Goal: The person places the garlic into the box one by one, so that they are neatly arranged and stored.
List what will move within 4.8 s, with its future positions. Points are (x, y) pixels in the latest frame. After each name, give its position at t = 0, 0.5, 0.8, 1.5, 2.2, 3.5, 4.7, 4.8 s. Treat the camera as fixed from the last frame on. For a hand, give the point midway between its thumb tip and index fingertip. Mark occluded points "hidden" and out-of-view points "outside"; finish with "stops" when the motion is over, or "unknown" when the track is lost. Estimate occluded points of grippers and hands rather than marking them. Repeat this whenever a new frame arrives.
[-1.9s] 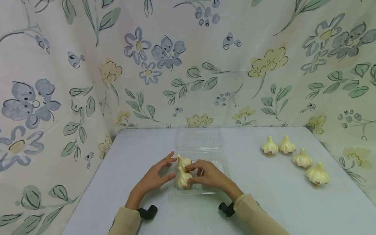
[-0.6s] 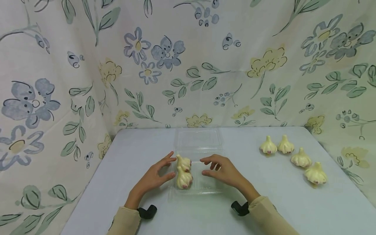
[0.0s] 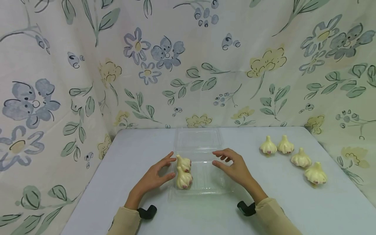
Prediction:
right hand: (212, 160) (225, 155) (233, 153) (254, 149) (267, 146) stops

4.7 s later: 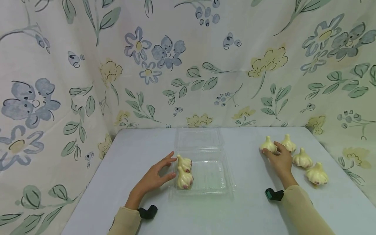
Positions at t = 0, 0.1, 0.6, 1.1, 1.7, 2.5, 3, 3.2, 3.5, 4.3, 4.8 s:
cream garlic bulb: (269, 146) (268, 146) (267, 146) (261, 146) (251, 146) (239, 144) (230, 148) (225, 150) (219, 153) (209, 159) (203, 162)
right hand: (271, 146) (271, 146) (269, 146) (263, 146) (253, 146) (241, 144) (231, 148) (225, 151) (220, 153) (209, 160) (203, 163)

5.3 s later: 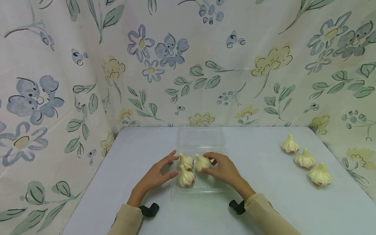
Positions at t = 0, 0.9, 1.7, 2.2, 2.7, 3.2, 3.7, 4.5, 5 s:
right hand: (201, 165) (200, 164) (200, 163) (204, 162) (212, 159) (223, 157) (239, 158) (263, 157) (279, 153)

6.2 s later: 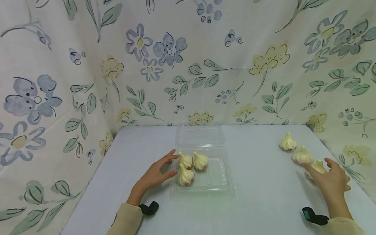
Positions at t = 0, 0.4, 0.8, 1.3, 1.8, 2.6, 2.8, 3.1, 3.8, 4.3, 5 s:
cream garlic bulb: (318, 168) (318, 170) (317, 170) (318, 170) (316, 168) (304, 161) (298, 160) (288, 157) (269, 156) (261, 156) (243, 154)
right hand: (319, 162) (319, 169) (319, 170) (320, 169) (318, 166) (304, 161) (298, 159) (289, 157) (268, 155) (261, 155) (243, 154)

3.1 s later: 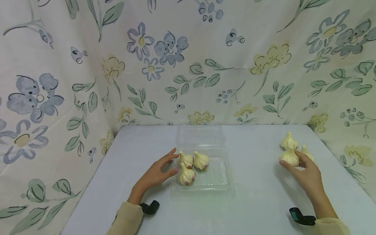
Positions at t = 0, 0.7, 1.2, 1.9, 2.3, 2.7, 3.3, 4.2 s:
cream garlic bulb: (289, 157) (270, 155) (262, 155) (244, 153) (235, 155) (228, 157) (213, 163) (206, 173)
right hand: (290, 157) (269, 154) (261, 154) (244, 153) (235, 155) (226, 158) (211, 164) (203, 175)

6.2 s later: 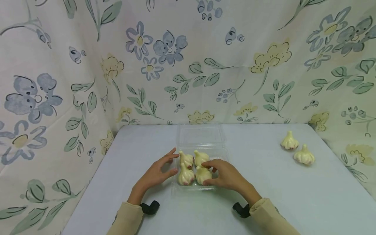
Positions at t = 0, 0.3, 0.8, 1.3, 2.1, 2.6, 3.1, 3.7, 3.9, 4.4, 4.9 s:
right hand: (202, 176) (202, 176) (203, 173) (213, 165) (239, 157) (255, 156) (272, 154) (289, 154) (295, 154) (309, 157) (311, 156)

